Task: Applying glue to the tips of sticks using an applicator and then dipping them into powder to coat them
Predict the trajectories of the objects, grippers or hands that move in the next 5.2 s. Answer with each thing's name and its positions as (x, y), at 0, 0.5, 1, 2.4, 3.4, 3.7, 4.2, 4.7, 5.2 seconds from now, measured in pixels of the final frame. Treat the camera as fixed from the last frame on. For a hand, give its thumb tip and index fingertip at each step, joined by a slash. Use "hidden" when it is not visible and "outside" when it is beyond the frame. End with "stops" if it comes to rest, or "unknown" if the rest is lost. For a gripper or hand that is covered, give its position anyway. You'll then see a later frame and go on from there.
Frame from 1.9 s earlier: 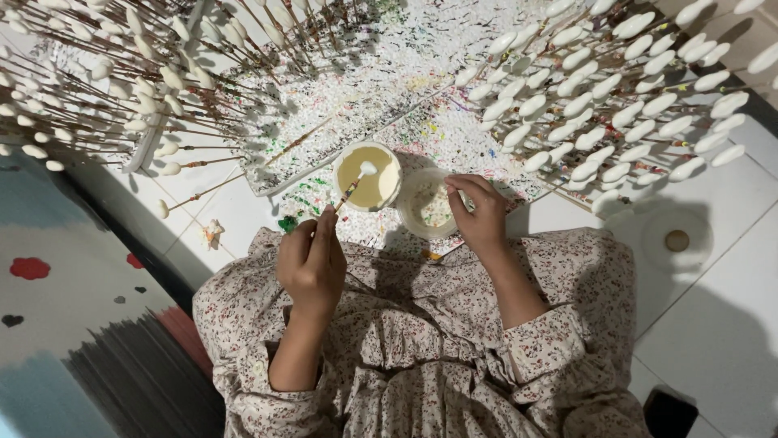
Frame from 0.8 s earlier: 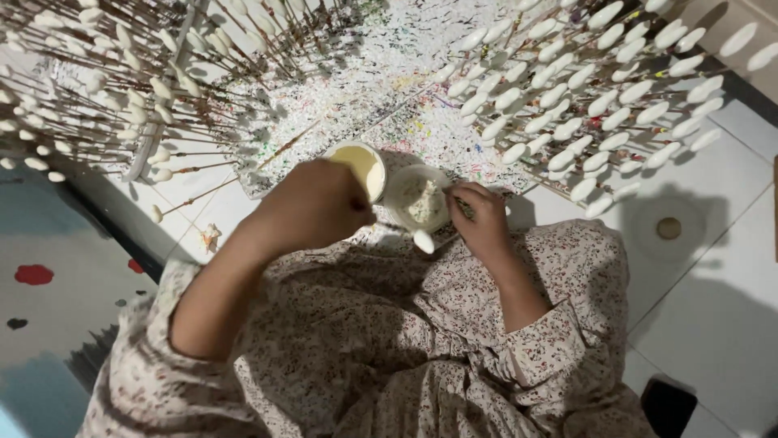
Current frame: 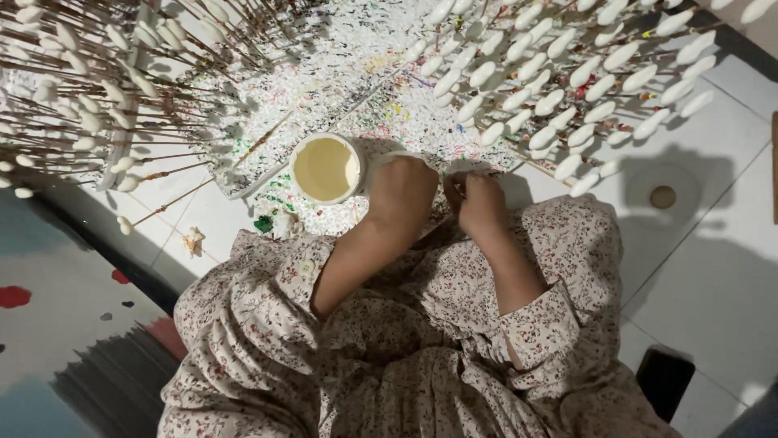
wooden stick with white oval tip: (410, 208) (421, 197) (409, 200) hidden hidden (404, 186) (401, 179) (411, 175) (406, 174)
left hand: (401, 182)/(407, 188) (367, 229)/(378, 226) (363, 230)/(366, 223) (412, 183)/(414, 191) (399, 181)/(407, 189) (373, 209)/(376, 206) (380, 217)/(378, 203) (394, 216)/(391, 202) (390, 221)/(388, 203)
right hand: (446, 195)/(449, 187) (449, 187)/(448, 185) (445, 186)/(445, 184) (443, 180)/(447, 182) (449, 182)/(451, 178) (448, 183)/(448, 179) (454, 182)/(450, 173) (451, 193)/(447, 183) (458, 190)/(453, 178)

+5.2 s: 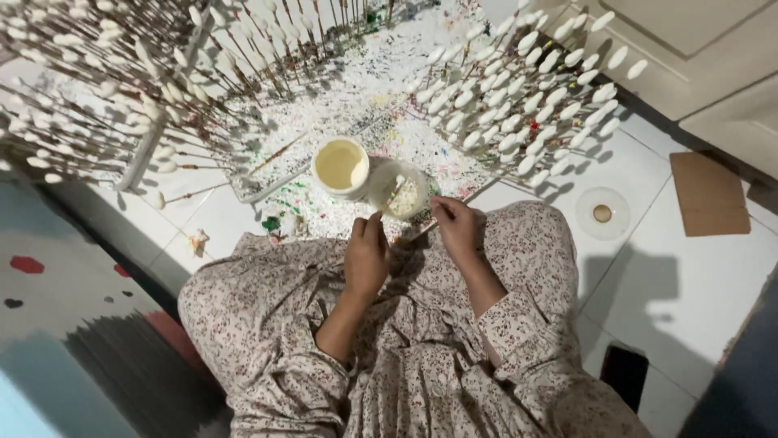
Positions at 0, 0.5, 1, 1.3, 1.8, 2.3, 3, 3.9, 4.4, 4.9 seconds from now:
wooden stick with white oval tip: (396, 190) (399, 192) (399, 195) (408, 206) (493, 180) (489, 169) (482, 163) (472, 162) (472, 163) hidden
left hand: (380, 231)/(379, 214) (385, 227)/(384, 215) (387, 226)/(388, 226) (368, 216)/(373, 216) (367, 201)/(370, 202) (362, 202)/(368, 202) (362, 204)/(368, 204) (360, 207)/(366, 207) (359, 206)/(365, 206) (337, 196)/(345, 196)
right hand: (440, 209)/(435, 199) (423, 208)/(420, 203) (393, 206)/(394, 205) (408, 205)/(408, 207) (476, 181)/(479, 187) (477, 169)/(475, 167) (470, 161)/(467, 164) (466, 158)/(459, 166) (461, 164)/(462, 163) (450, 189)/(458, 178)

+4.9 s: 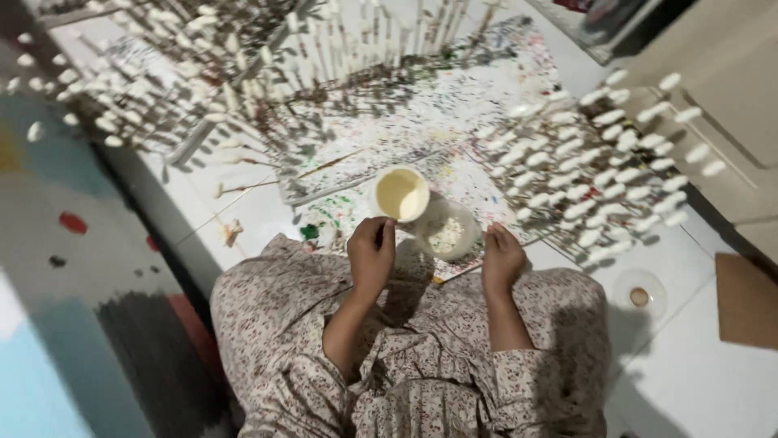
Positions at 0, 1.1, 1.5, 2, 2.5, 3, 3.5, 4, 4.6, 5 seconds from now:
wooden stick with white oval tip: hidden (349, 88) (347, 97) (340, 99) (393, 188) (387, 192) (382, 197) stops
left hand: (386, 220)/(392, 222) (355, 109)/(347, 100) (351, 111)/(354, 107) (340, 122)/(349, 131) (357, 194)/(363, 196) (386, 188)/(382, 192) (385, 191)/(383, 194) (344, 222)/(345, 225) (347, 228)/(347, 220) (346, 230)/(348, 222)
right hand: (490, 236)/(499, 226) (436, 157)/(432, 149) (438, 156)/(434, 150) (459, 211)/(453, 204) (464, 235)/(459, 227) stops

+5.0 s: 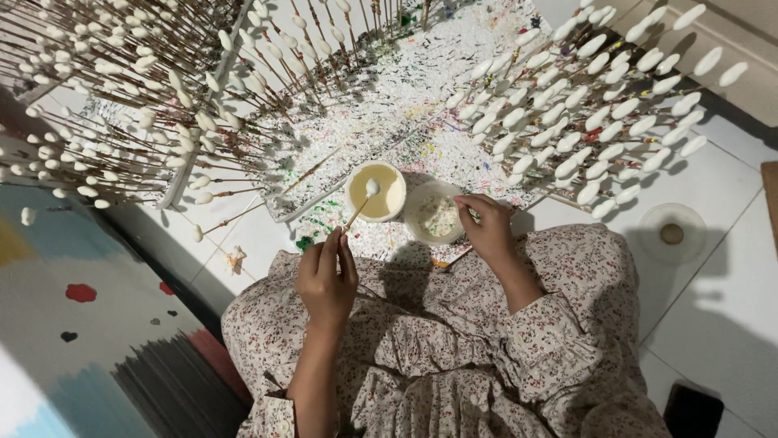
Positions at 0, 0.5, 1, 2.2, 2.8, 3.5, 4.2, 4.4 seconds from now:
left hand: (337, 238)/(336, 230) (341, 229)/(341, 226) (372, 184)/(373, 187) (334, 232)/(332, 224) (350, 208)/(353, 211) (371, 186)/(372, 190) (374, 186)/(377, 189) (350, 203)/(356, 211)

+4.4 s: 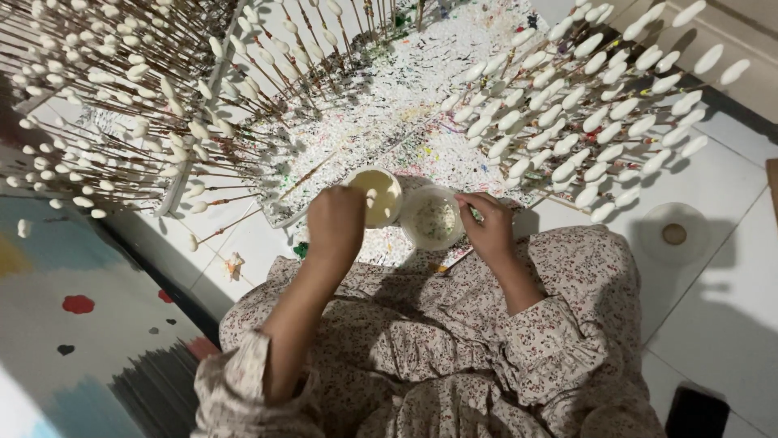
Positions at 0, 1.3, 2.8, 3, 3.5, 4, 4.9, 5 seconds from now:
wooden stick with white oval tip: (368, 196) (348, 203) (345, 201) (334, 211) (355, 206) (360, 208) (364, 239) (364, 243)
left hand: (346, 204)/(352, 212) (329, 238)/(328, 230) (322, 238)/(326, 233) (312, 250)/(311, 240) (329, 241)/(330, 237) (326, 241)/(327, 236) (345, 265)/(341, 256) (347, 267)/(342, 258)

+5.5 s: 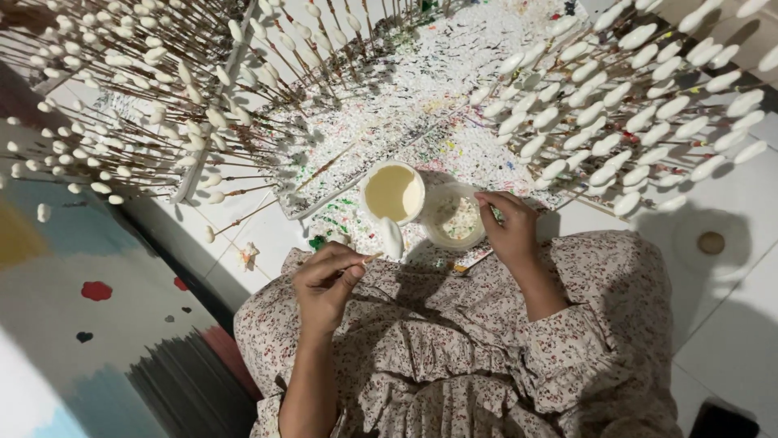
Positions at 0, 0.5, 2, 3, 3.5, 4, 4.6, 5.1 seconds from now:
wooden stick with white oval tip: (385, 248) (372, 262) hidden (374, 201) hidden hidden hidden hidden
left hand: (362, 267)/(363, 260) (361, 267)/(369, 264) (390, 189)/(393, 193) (347, 237)/(349, 230) (386, 186)/(391, 191) (385, 186)/(384, 190) (386, 187)/(390, 189) (388, 187)/(391, 191)

